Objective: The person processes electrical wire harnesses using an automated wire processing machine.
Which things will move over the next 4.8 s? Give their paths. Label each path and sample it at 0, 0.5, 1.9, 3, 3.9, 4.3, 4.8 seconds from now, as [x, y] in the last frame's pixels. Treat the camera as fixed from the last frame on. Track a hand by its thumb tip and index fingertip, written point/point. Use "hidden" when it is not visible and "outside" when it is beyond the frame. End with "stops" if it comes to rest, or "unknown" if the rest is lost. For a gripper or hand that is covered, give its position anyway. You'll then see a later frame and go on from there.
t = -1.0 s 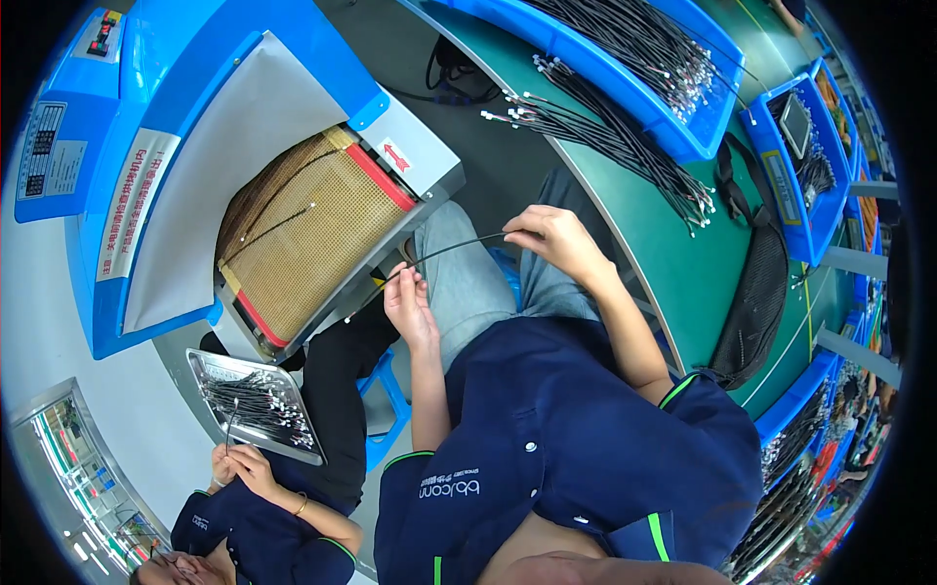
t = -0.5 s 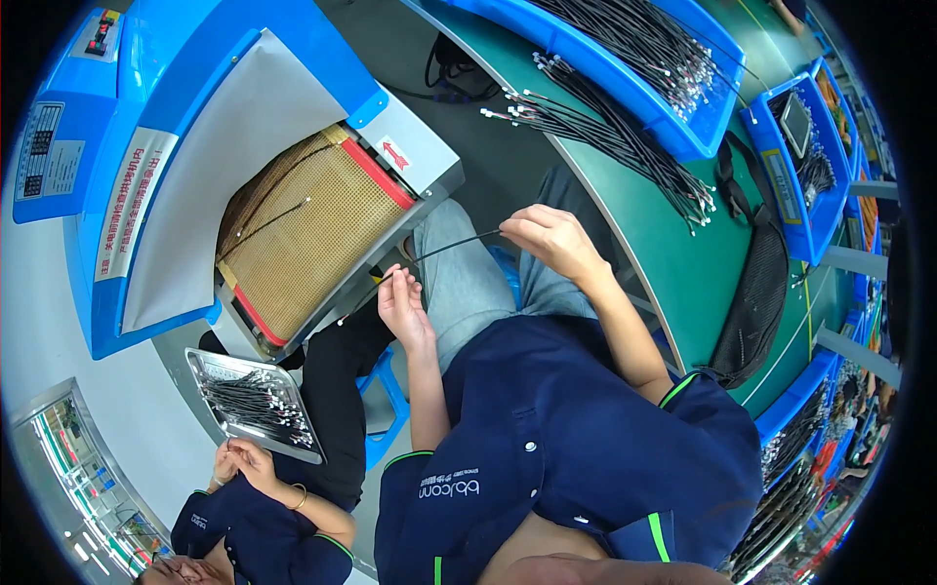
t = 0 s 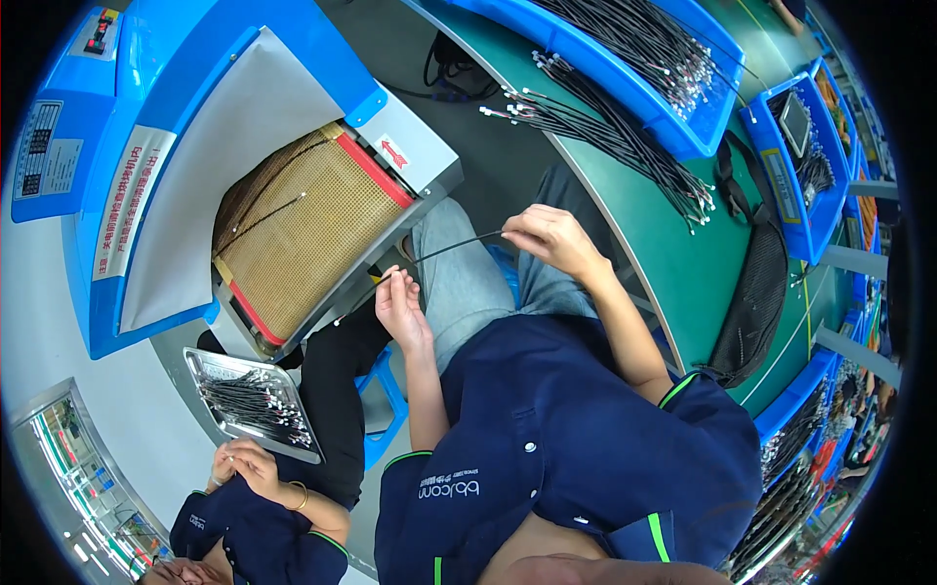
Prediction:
black cable with white connectors: [442, 250] [443, 253] [333, 238] [293, 208] stops
left hand: [391, 273]/[393, 263] [393, 275]/[394, 264] [305, 259]/[306, 249] [267, 251]/[268, 246] [392, 274]/[394, 262] [410, 273]/[414, 263] [425, 266]/[397, 234]
right hand: [510, 237]/[511, 227] [510, 242]/[514, 234] [501, 244]/[501, 235] [512, 246]/[511, 239] [656, 169]/[670, 163] [699, 153]/[703, 150] [628, 241]/[615, 219]

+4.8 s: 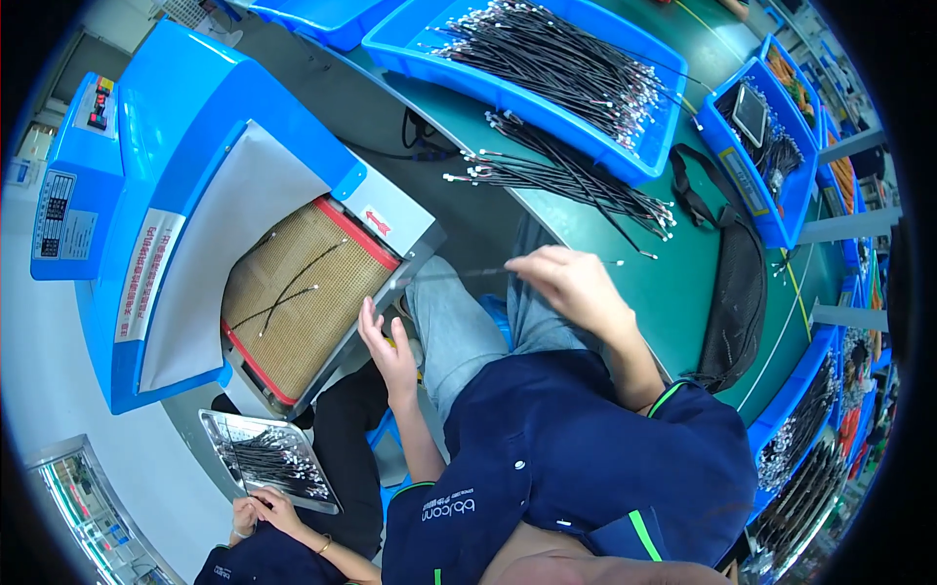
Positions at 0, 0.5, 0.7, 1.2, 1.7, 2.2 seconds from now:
black cable with white connectors: [507, 269] [502, 289] [496, 293] [489, 291] [483, 290] [481, 293]
left hand: [392, 319]/[368, 297] [427, 326]/[429, 318] [426, 327]/[425, 317] [425, 335]/[423, 327] [424, 337]/[421, 329] [421, 338]/[416, 333]
right hand: [533, 276]/[517, 262] [468, 313]/[460, 302] [456, 321]/[451, 311] [441, 327]/[437, 319] [438, 330]/[431, 322] [445, 328]/[443, 319]

